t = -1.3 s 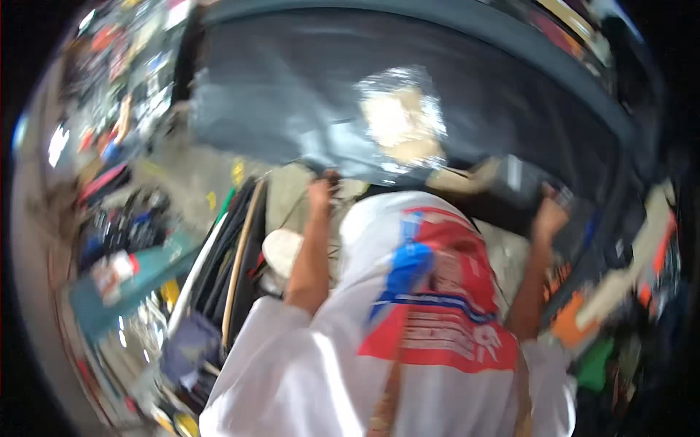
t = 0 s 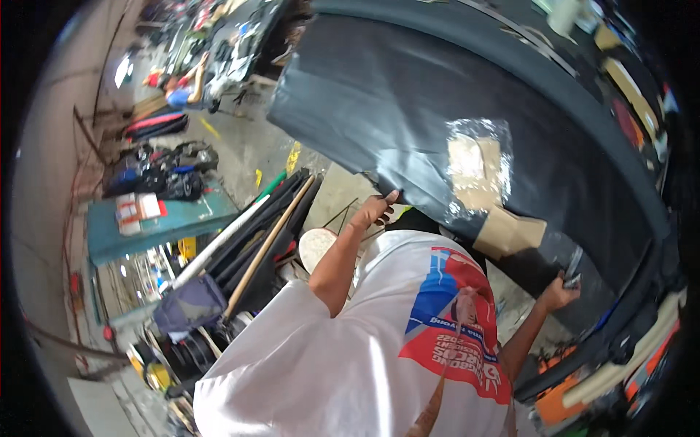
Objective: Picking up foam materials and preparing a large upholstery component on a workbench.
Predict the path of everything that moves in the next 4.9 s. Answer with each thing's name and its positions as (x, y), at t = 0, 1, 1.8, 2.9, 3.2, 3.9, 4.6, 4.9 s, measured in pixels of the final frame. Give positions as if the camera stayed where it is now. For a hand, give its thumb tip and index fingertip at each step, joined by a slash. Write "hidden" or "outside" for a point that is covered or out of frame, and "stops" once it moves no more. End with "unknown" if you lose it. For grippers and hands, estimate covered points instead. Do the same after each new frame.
large black vinyl sheet: (437, 137) (347, 108) (323, 103) (334, 91) (304, 93) (297, 109) (334, 108) (337, 108)
red utility knife: (572, 271) (418, 163) (355, 147) (357, 91) (319, 106) (225, 176) (289, 144) (306, 111)
left hand: (397, 194)/(393, 206) (281, 132)/(279, 131) (250, 176)/(250, 175) (281, 153)/(302, 142) (281, 115)/(295, 108) (241, 130)/(249, 113) (266, 175)/(273, 170) (265, 177)/(269, 176)
right hand: (565, 267)/(577, 277) (408, 163)/(418, 162) (346, 149)/(353, 153) (351, 79)/(358, 79) (314, 102)/(320, 96) (231, 181)/(228, 174) (284, 147)/(292, 144) (301, 114)/(310, 115)

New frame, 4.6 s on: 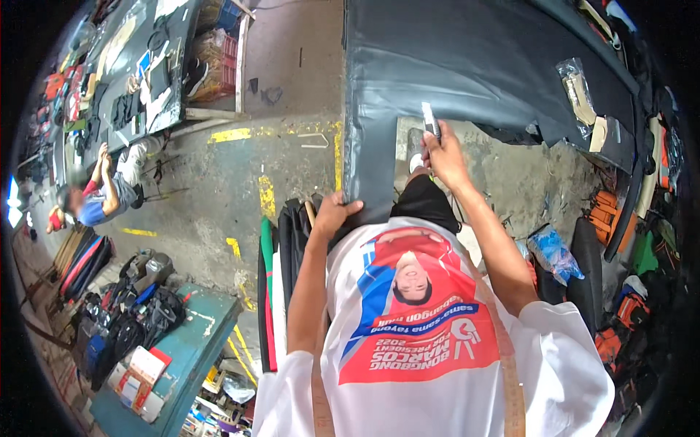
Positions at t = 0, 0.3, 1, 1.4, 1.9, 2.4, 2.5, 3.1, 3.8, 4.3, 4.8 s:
large black vinyl sheet: (459, 66) (468, 64) (461, 67) (463, 71) (465, 76) (454, 81) (453, 80) (464, 60) (477, 44) (474, 28) (469, 18)
red utility knife: (431, 126) (408, 79) (402, 69) (401, 66) (403, 111) (426, 142) (415, 142) (416, 169) (458, 91) (363, 40) (364, 44)
left hand: (363, 205)/(361, 192) (364, 208)/(364, 204) (365, 208)/(366, 205) (364, 208)/(365, 204) (364, 208)/(363, 206) (357, 211)/(359, 208) (360, 211)/(363, 206) (371, 132)/(349, 112) (357, 76)/(354, 81) (350, 68)/(345, 77) (356, 57)/(353, 67)
right hand: (428, 132)/(428, 126) (406, 83)/(411, 84) (401, 74)/(408, 77) (400, 75)/(410, 73) (400, 119)/(410, 119) (416, 148)/(427, 150) (407, 143)/(416, 147) (397, 164)/(411, 158) (457, 94)/(463, 92) (374, 40)/(381, 37) (376, 44)/(382, 41)

